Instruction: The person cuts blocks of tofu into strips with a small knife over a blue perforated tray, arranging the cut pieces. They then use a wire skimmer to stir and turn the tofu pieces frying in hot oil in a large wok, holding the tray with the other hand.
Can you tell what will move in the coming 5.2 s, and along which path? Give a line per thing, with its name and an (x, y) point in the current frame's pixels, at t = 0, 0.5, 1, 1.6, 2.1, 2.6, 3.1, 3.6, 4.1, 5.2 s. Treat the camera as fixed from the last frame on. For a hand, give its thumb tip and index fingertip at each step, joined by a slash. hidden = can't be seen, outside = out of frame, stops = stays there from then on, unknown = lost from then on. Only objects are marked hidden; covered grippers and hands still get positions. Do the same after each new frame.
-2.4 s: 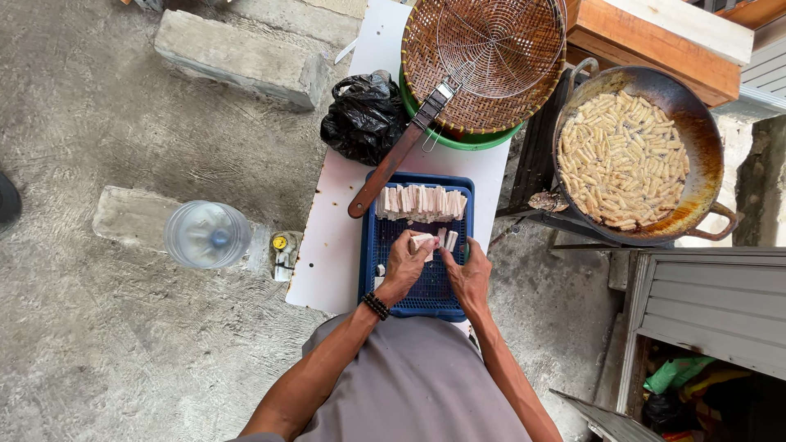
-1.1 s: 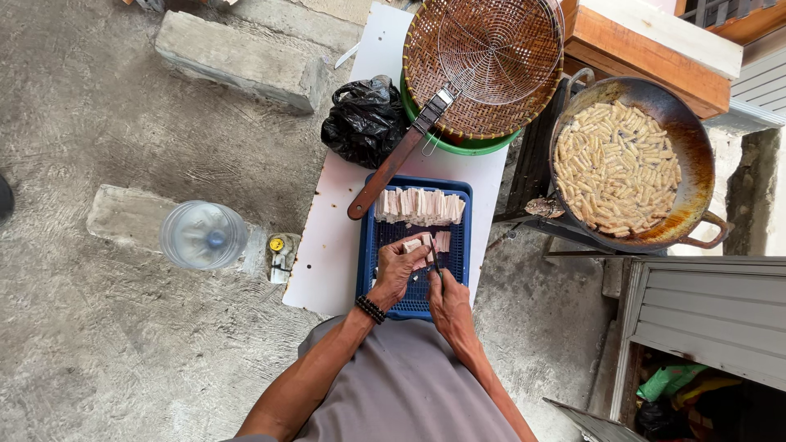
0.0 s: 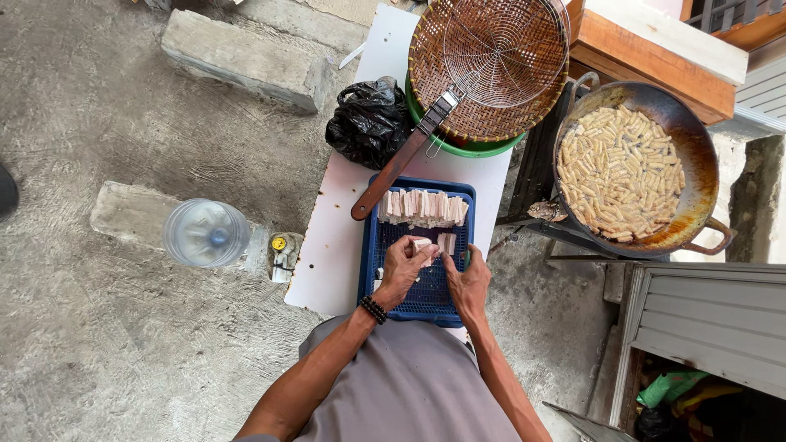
small knife with teal handle: (468, 255) (438, 266) (435, 260) (448, 267) (469, 253) (441, 266) (435, 267) (439, 266) (459, 269) (437, 266)
right hand: (446, 254)/(469, 244) (436, 279)/(436, 281) (433, 276)/(420, 287) (439, 272)/(436, 280) (452, 250)/(459, 249) (438, 276)/(435, 279) (431, 273)/(432, 280) (437, 275)/(436, 284) (447, 267)/(451, 269) (434, 276)/(436, 285)

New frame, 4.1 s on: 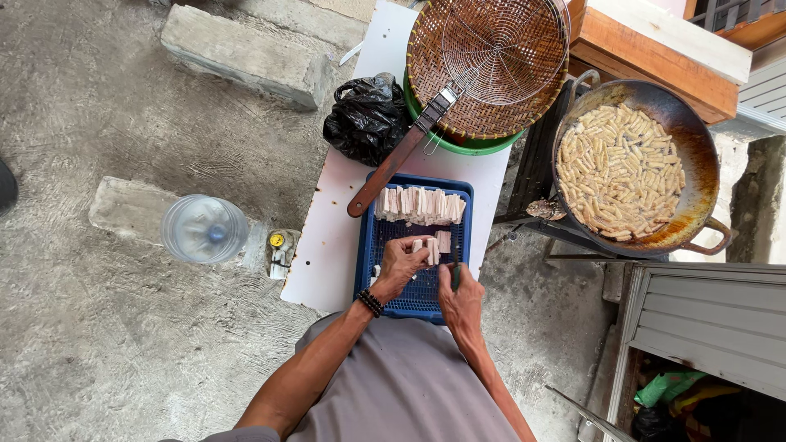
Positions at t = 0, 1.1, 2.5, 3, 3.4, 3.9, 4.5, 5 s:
small knife with teal handle: (456, 266) (434, 263) (444, 280) (457, 277) (432, 269) (430, 266) (436, 266) (437, 269)
pale tofu block: (376, 274) (376, 274) hidden (406, 269) (411, 240) (419, 247) stops
left hand: (429, 249)/(434, 241) (431, 250)/(432, 237) (389, 293)/(390, 275) (402, 274)/(401, 264) (412, 236)/(420, 223) (424, 242)/(433, 234) (424, 247)/(425, 235) (423, 249)/(425, 243)
right hand: (444, 264)/(448, 267) (431, 273)/(433, 283) (436, 287)/(445, 276) (444, 275)/(450, 267) (428, 273)/(426, 269) (426, 272)/(429, 279) (432, 273)/(431, 280) (432, 275)/(432, 285)

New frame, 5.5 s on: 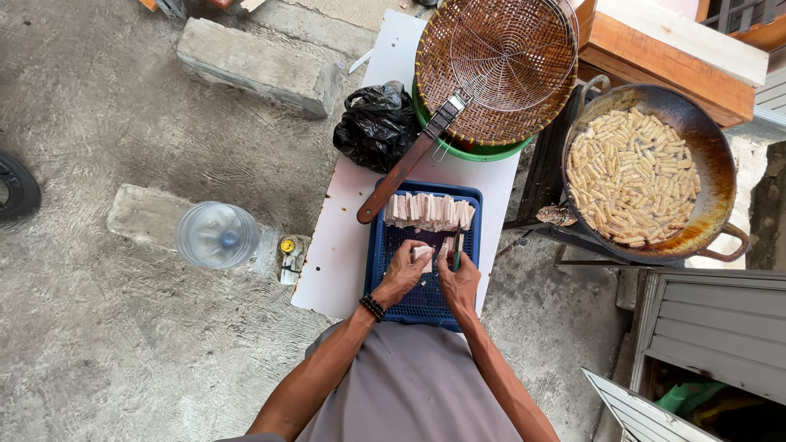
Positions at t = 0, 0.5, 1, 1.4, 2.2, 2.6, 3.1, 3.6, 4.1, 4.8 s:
small knife with teal handle: (457, 250) (432, 267) (431, 263) (435, 266) (458, 249) (437, 268) (431, 263) (432, 266) (464, 267) (445, 265)
left hand: (430, 253)/(426, 247) (422, 245)/(429, 234) (426, 248)/(435, 241) (428, 253)/(430, 241) (427, 253)/(422, 251) (424, 248)/(430, 238) (427, 250)/(437, 244) (427, 252)/(429, 242) (441, 259)/(444, 249) (428, 251)/(430, 237)
right hand: (440, 252)/(447, 254) (432, 279)/(434, 281) (430, 276)/(423, 286) (431, 277)/(429, 286) (440, 250)/(454, 246) (437, 277)/(437, 277) (429, 277)/(424, 287) (430, 276)/(431, 286) (450, 265)/(452, 264) (443, 273)/(442, 277)

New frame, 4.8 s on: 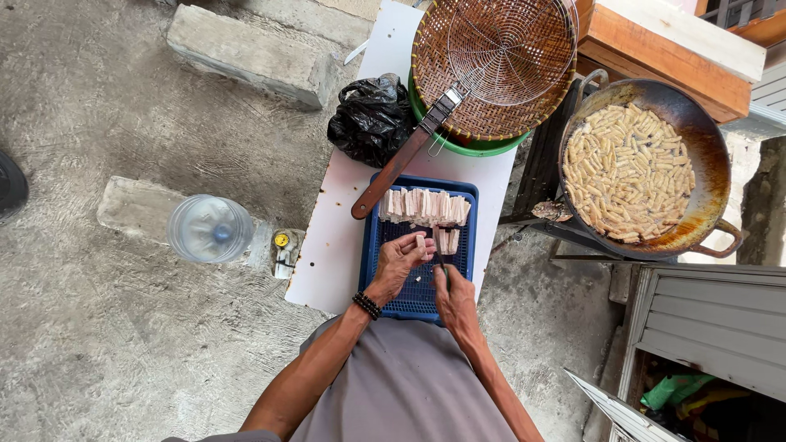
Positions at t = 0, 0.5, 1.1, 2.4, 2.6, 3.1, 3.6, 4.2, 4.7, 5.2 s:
small knife with teal handle: (441, 260) (432, 262) (460, 273) (458, 291) (459, 287) (443, 270) (436, 273) (435, 270) (436, 266) (445, 270)
pale tofu block: (421, 243) (429, 247) (434, 253) hidden hidden hidden hidden hidden hidden hidden
small tofu piece: (381, 272) (381, 272) (381, 272) hidden hidden (426, 243) (427, 245) (429, 247) stops
left hand: (424, 247)/(425, 232) (428, 250)/(434, 238) (436, 254)/(439, 243) (384, 273)/(384, 272) (409, 268)/(406, 265) (421, 246)/(431, 243) (422, 246)/(433, 242) (424, 247)/(436, 245) (423, 247)/(431, 245) (425, 234)/(435, 240)
right hand: (438, 268)/(437, 273) (429, 275)/(431, 285) (439, 270)/(449, 267) (441, 289)/(452, 281) (441, 286)/(448, 279) (436, 277)/(434, 276) (433, 280)/(432, 278) (435, 281)/(436, 278) (435, 281)/(425, 285) (445, 284)/(430, 287)

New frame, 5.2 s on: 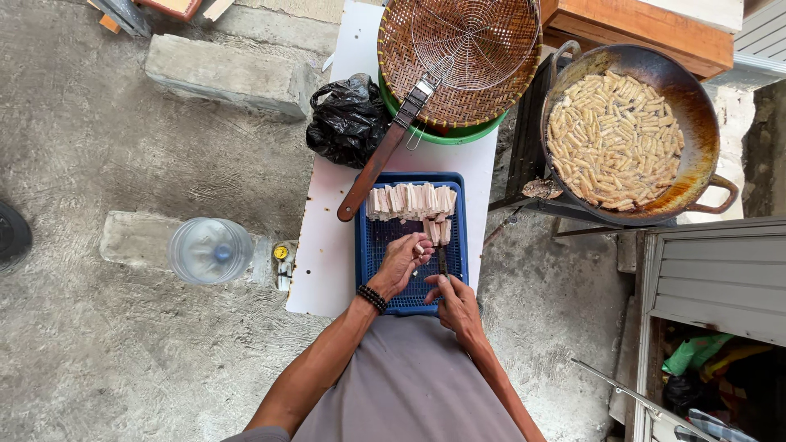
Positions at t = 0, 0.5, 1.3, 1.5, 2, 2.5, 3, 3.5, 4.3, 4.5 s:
small knife with teal handle: (442, 264) (469, 274) (480, 289) (483, 273) (473, 194) (407, 249) (308, 285) (334, 265) (331, 274) (331, 274)
blue perforated tray: (411, 243) (411, 243) (414, 246) (419, 247) (418, 265) (420, 261) (413, 262) (413, 262) (420, 230) (425, 227)
dark blue solid tray: hidden hidden (418, 253) (413, 259) (415, 274) (423, 270) (416, 268) (416, 268) (415, 240) (417, 237)
wire skimmer with wooden handle: (424, 88) (424, 88) (424, 88) (424, 88) (424, 88) (424, 88) (424, 98) (472, 68) (709, 170) (665, 181)
left hand: (418, 230)/(429, 236) (428, 212)/(437, 217) (361, 229)/(358, 234) (366, 248)/(363, 255) (413, 310)/(422, 310) (425, 310)/(409, 290) (336, 299)/(328, 303) (337, 278)/(323, 285) (352, 275)/(361, 290) (359, 273)/(373, 290)
right hand: (443, 278)/(429, 282) (465, 288)/(452, 289) (457, 290)/(467, 279) (471, 278)/(476, 262) (459, 211)/(461, 198) (414, 264)/(405, 264) (364, 183)/(389, 178) (396, 214)/(401, 193) (653, 253)/(678, 232) (610, 243)/(619, 230)

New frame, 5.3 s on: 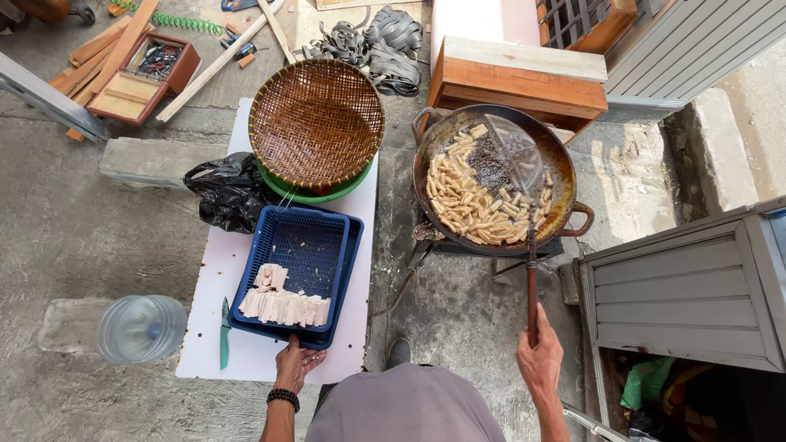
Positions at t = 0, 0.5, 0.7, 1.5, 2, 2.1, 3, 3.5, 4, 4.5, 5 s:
wire skimmer with wooden handle: (532, 221) (509, 241) (478, 227) (524, 210) (500, 214) (494, 214) (563, 231) (486, 228) (502, 225) (533, 219) (501, 224)
batch of golden tofu strips: (481, 196) (472, 191) (465, 182) (466, 194) (469, 185) (469, 184) (480, 197) (469, 181) (464, 188) stops
left hand: (294, 326)/(313, 337) (318, 329)/(335, 337) stops
right hand: (527, 332)/(541, 304) (487, 296)/(490, 287) (471, 284)/(471, 272) (513, 313)/(527, 287) (505, 274)/(508, 256) (503, 282)/(506, 261) (540, 314)/(557, 295) (483, 305)/(486, 284) (498, 326)/(513, 300) (509, 276)/(513, 265) (508, 321)/(520, 291)

